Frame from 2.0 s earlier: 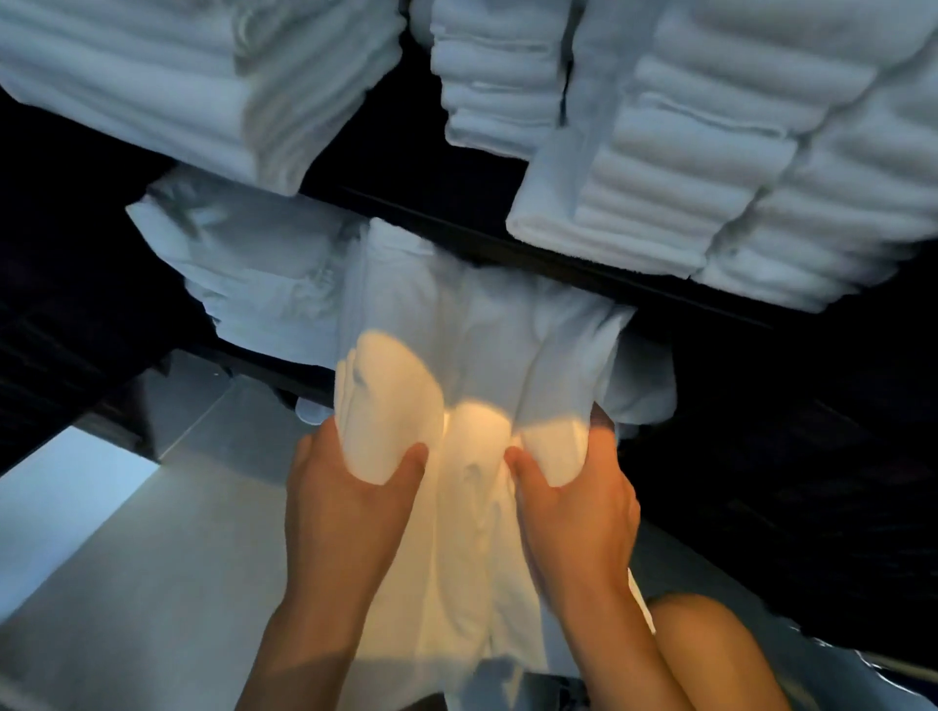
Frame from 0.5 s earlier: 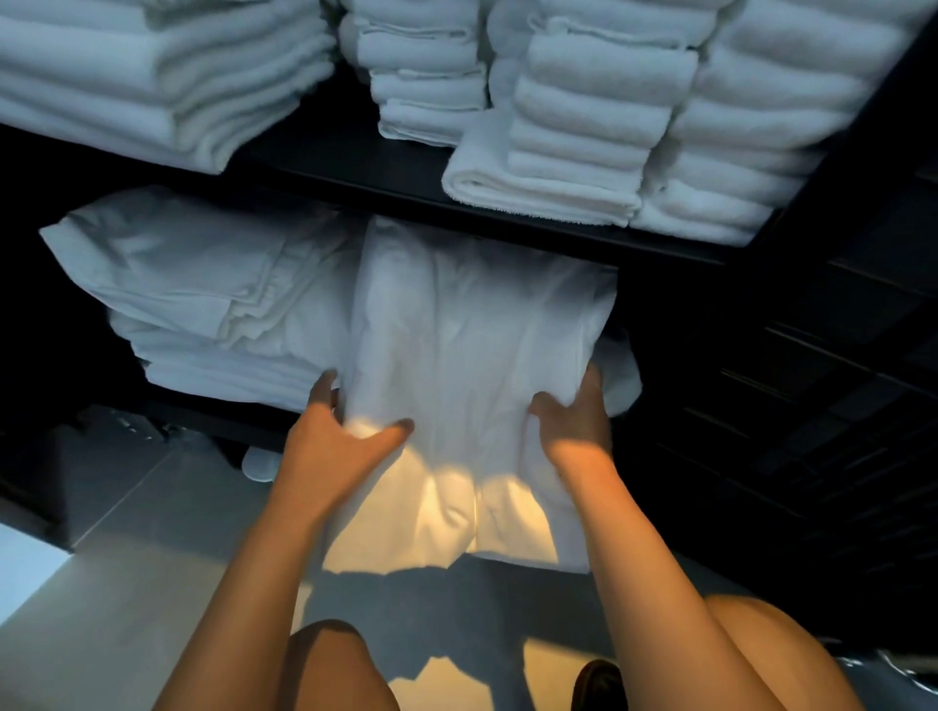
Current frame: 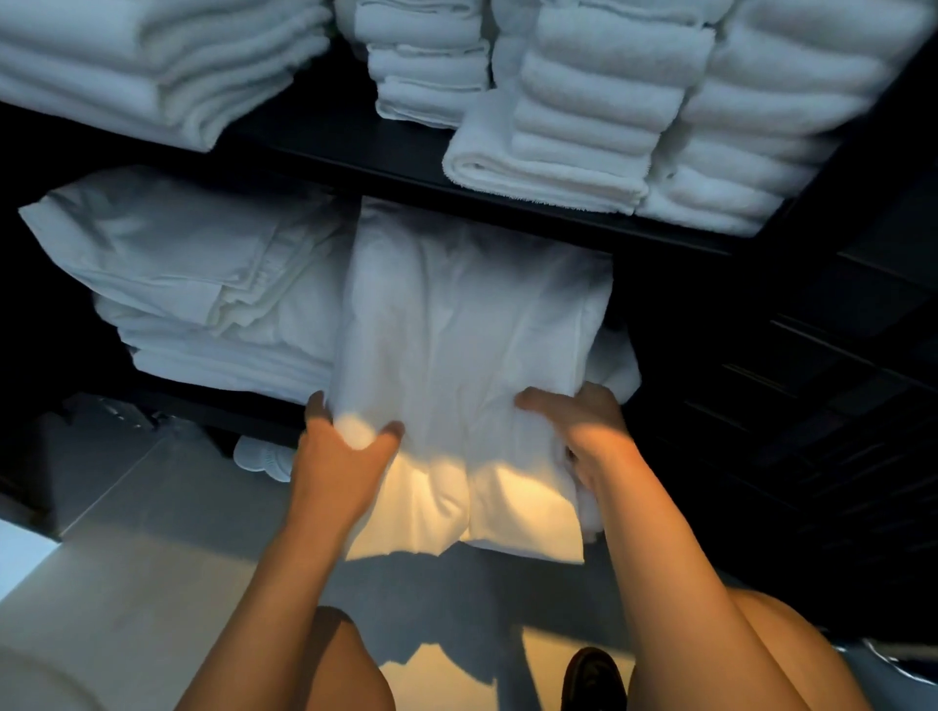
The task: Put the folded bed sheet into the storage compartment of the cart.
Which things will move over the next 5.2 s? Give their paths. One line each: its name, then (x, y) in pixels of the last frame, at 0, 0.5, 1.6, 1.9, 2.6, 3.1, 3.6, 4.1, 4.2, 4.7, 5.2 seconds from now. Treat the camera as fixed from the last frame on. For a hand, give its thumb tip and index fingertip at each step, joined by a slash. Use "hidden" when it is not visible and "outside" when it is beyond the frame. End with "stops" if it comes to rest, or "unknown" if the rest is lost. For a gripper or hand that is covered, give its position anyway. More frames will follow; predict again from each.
folded white bed sheet: (469, 384) (455, 366) (494, 326) (486, 321) (465, 287) (447, 282) (452, 276) (461, 273) (458, 282) stops
left hand: (399, 424)/(339, 397) (414, 435)/(348, 412) (432, 322)/(377, 295) (420, 363)/(376, 316) (398, 279)/(362, 262) (419, 308)/(414, 279) (414, 293)/(415, 260) (427, 354)/(429, 290) (409, 342)/(412, 281) (382, 316)/(382, 270) (318, 345)/(296, 289)
right hand: (515, 398)/(536, 388) (489, 426)/(557, 370) (523, 331)/(570, 304) (510, 363)/(578, 321) (511, 302)/(577, 300) (436, 366)/(464, 287) (476, 326)/(475, 263) (460, 355)/(455, 293) (490, 354)/(488, 294) (478, 342)/(470, 297) (350, 351)/(346, 300)

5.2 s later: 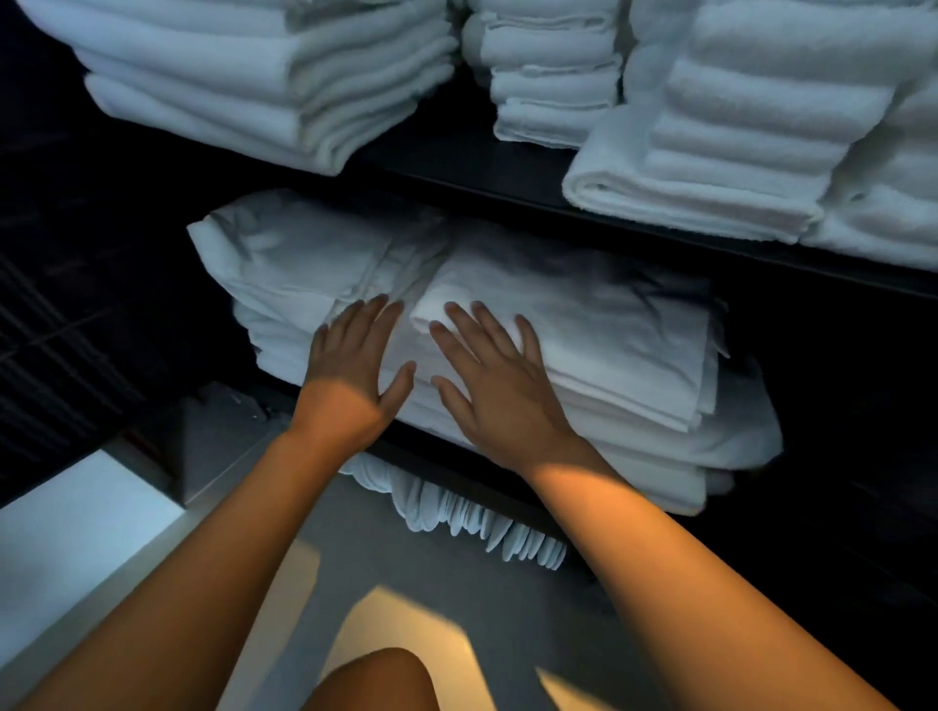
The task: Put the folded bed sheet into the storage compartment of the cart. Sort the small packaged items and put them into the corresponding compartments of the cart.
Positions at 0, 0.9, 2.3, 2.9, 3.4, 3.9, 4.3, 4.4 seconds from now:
left hand: (410, 364)/(396, 307) (42, 308)/(3, 237) unknown
right hand: (441, 374)/(441, 321) (34, 238)/(113, 179) unknown

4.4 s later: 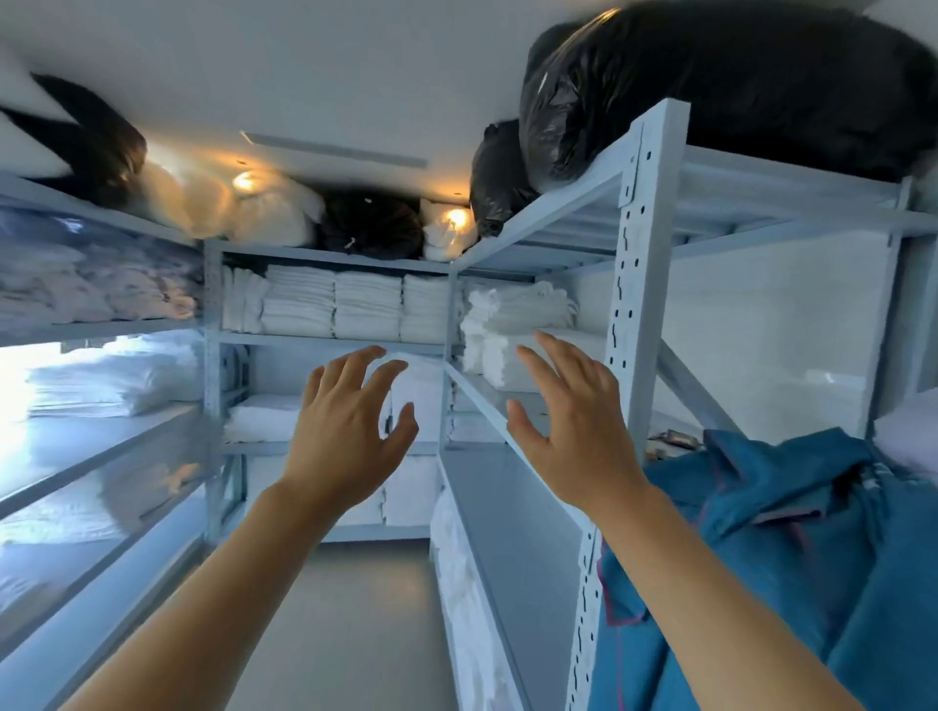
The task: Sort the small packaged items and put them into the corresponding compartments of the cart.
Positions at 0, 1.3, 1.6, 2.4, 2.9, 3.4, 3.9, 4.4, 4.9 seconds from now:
left hand: (406, 407)/(397, 371) (287, 358)/(284, 345) (306, 363)/(305, 353) (403, 339)/(402, 330) (476, 333)/(480, 325) (540, 340)/(549, 333) (560, 367)/(574, 365) (568, 397)/(583, 390) (561, 409)/(580, 408)
right hand: (514, 401)/(521, 355) (349, 359)/(356, 340) (359, 357)/(366, 341) (439, 339)/(443, 326) (498, 334)/(506, 321) (567, 354)/(580, 342) (587, 369)/(603, 358) (577, 401)/(592, 394) (555, 408)/(573, 403)

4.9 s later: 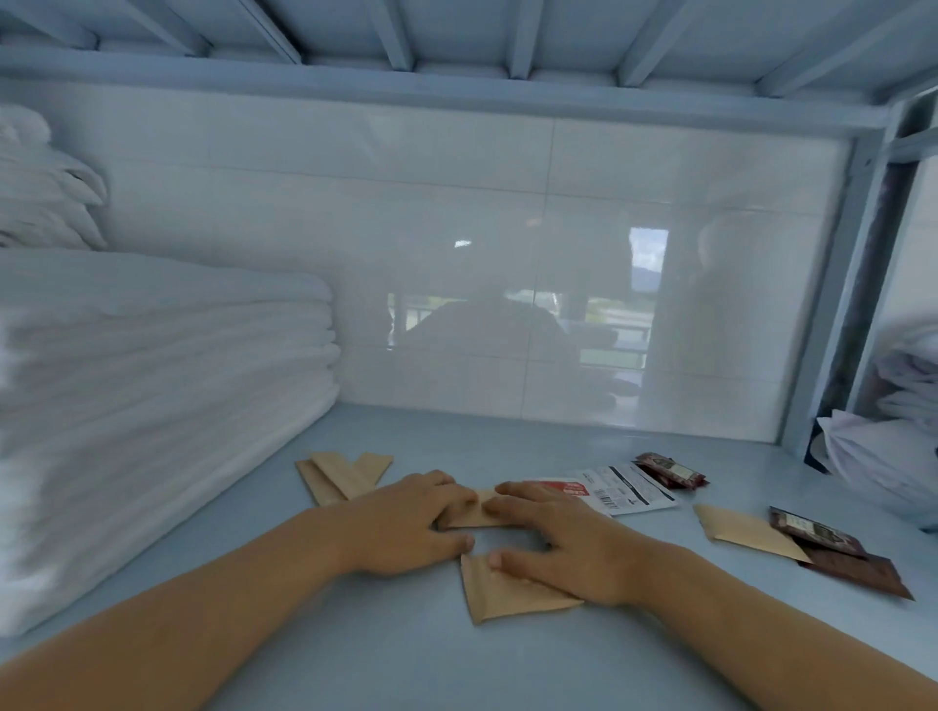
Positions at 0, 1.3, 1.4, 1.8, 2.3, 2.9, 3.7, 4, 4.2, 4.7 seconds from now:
bunch of tan paper packets: (472, 516) (475, 537) (474, 537) (497, 534) (497, 537) (490, 538) (364, 459) (364, 471) (382, 473) (476, 531)
left hand: (473, 537)/(476, 494) (460, 574)/(472, 482) (453, 570)/(464, 481) (493, 547)/(494, 466) (517, 568)/(513, 501) (508, 576)/(506, 498) (376, 474)/(342, 438) (389, 485)/(339, 448) (379, 507)/(372, 456) (454, 572)/(488, 516)
right hand: (493, 556)/(482, 497) (514, 580)/(506, 513) (514, 578)/(504, 511) (535, 571)/(516, 499) (527, 579)/(508, 481) (509, 581)/(496, 492) (409, 510)/(395, 453) (408, 496)/(403, 448) (436, 500)/(430, 450) (509, 564)/(495, 503)

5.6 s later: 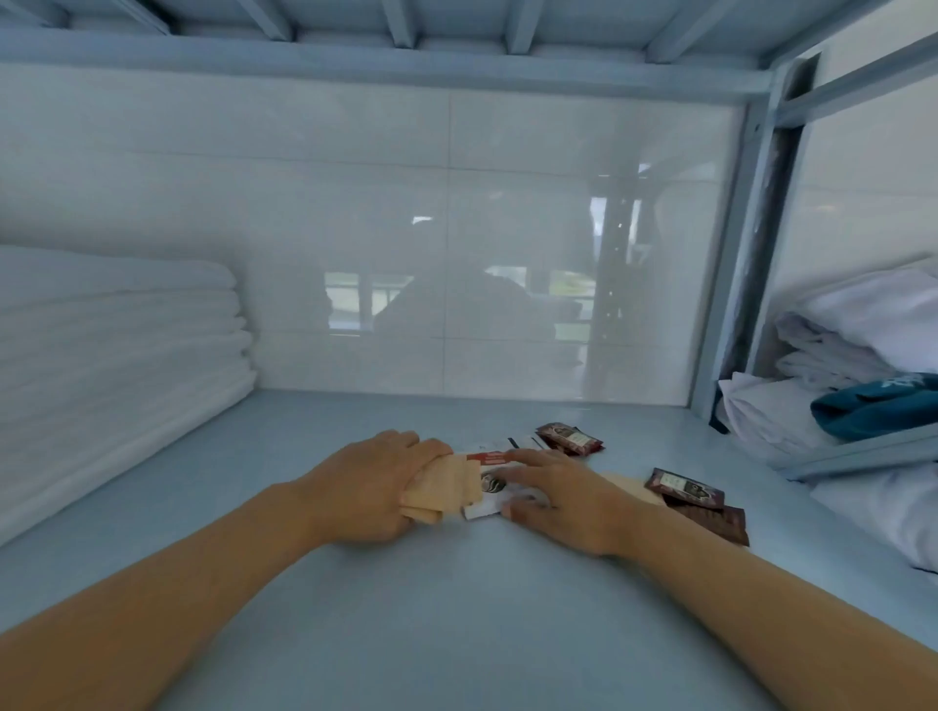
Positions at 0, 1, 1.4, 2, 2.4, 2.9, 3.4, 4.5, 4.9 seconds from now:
bunch of tan paper packets: (440, 488) (438, 483) (435, 476) (442, 497) (445, 501) (436, 496) (442, 503) (411, 490) (406, 463)
single tan paper packet: (633, 488) (633, 488) (573, 497) (532, 481) (505, 476) (505, 459) (453, 492) hidden hidden
white sachet with red stripe and round logo: (492, 485) (498, 528) (498, 528) (498, 528) (498, 528) (498, 528) (498, 528) (482, 519) (476, 526)
dark brown sachet with pale label: (684, 488) (684, 488) (684, 488) (684, 488) (684, 488) (684, 488) (684, 488) (684, 488) (664, 493)
left hand: (431, 513)/(453, 458) (416, 513)/(454, 466) (422, 506)/(448, 462) (427, 529)/(460, 460) (431, 525)/(460, 435) (416, 524)/(447, 437) (432, 531)/(440, 493) (399, 524)/(413, 487) (397, 498)/(411, 459)
right hand: (504, 503)/(488, 468) (544, 535)/(537, 454) (595, 524)/(567, 467) (551, 514)/(523, 439) (510, 499)/(497, 431) (518, 478)/(511, 428) (461, 523)/(457, 474) (474, 556)/(464, 480) (485, 556)/(477, 494)

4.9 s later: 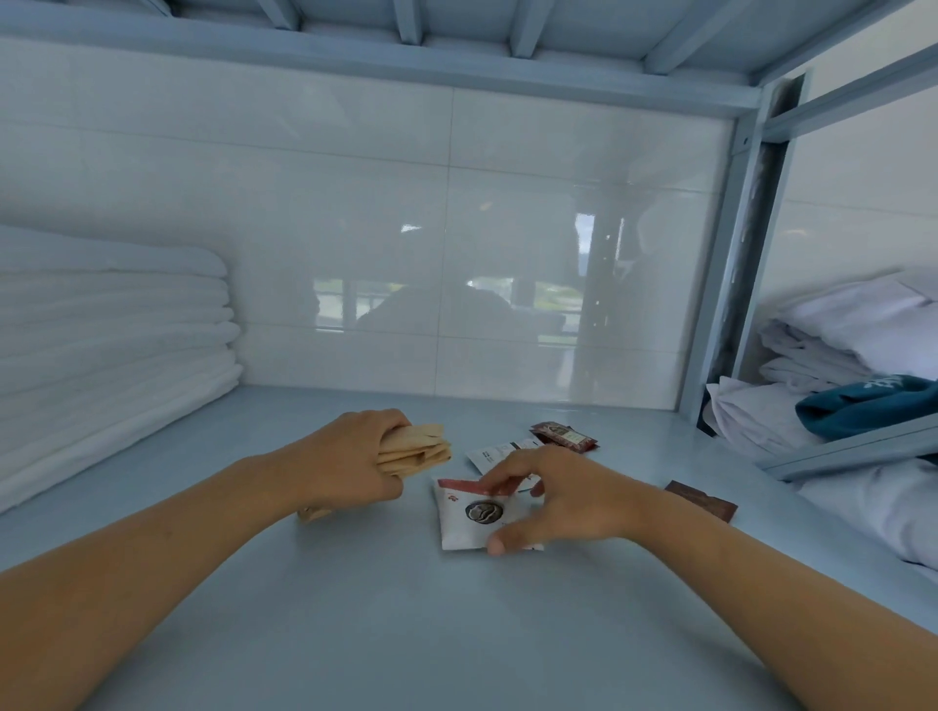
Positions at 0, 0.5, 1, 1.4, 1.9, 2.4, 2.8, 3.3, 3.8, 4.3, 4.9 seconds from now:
bunch of tan paper packets: (407, 452) (455, 499) (452, 501) (453, 494) (453, 497) (455, 498) (442, 473) (421, 455) (420, 461) stops
white sachet with black print: (503, 454) (503, 454) (503, 454) (503, 454) (503, 454) (503, 454) (503, 454) (503, 454) (503, 454) (503, 454) (527, 487)
dark brown sachet with pale label: (625, 491) (619, 492) (614, 492) (643, 471) (674, 525) (635, 504) (590, 430) (576, 448) (568, 439) (572, 427) (506, 459)
plain dark brown sachet: (702, 501) (702, 501) (702, 501) (702, 501) (702, 501) (692, 529) (631, 467) hidden hidden hidden hidden
left hand: (398, 486)/(412, 448) (437, 529)/(473, 486) (433, 534)/(476, 488) (437, 529)/(477, 484) (436, 533)/(477, 488) (436, 532)/(478, 488) (426, 506)/(456, 465) (406, 483)/(432, 443) (403, 491)/(431, 448) (403, 493)/(431, 451) (402, 497)/(429, 456)
right hand: (490, 545)/(480, 484) (530, 486)/(525, 447) (603, 505)/(591, 464) (647, 487)/(629, 460) (633, 530)/(672, 499) (634, 530)/(622, 497) (579, 465)/(589, 431) (518, 446)/(562, 443) (557, 456)/(574, 447) (588, 440)/(572, 425) (498, 482)/(489, 450)

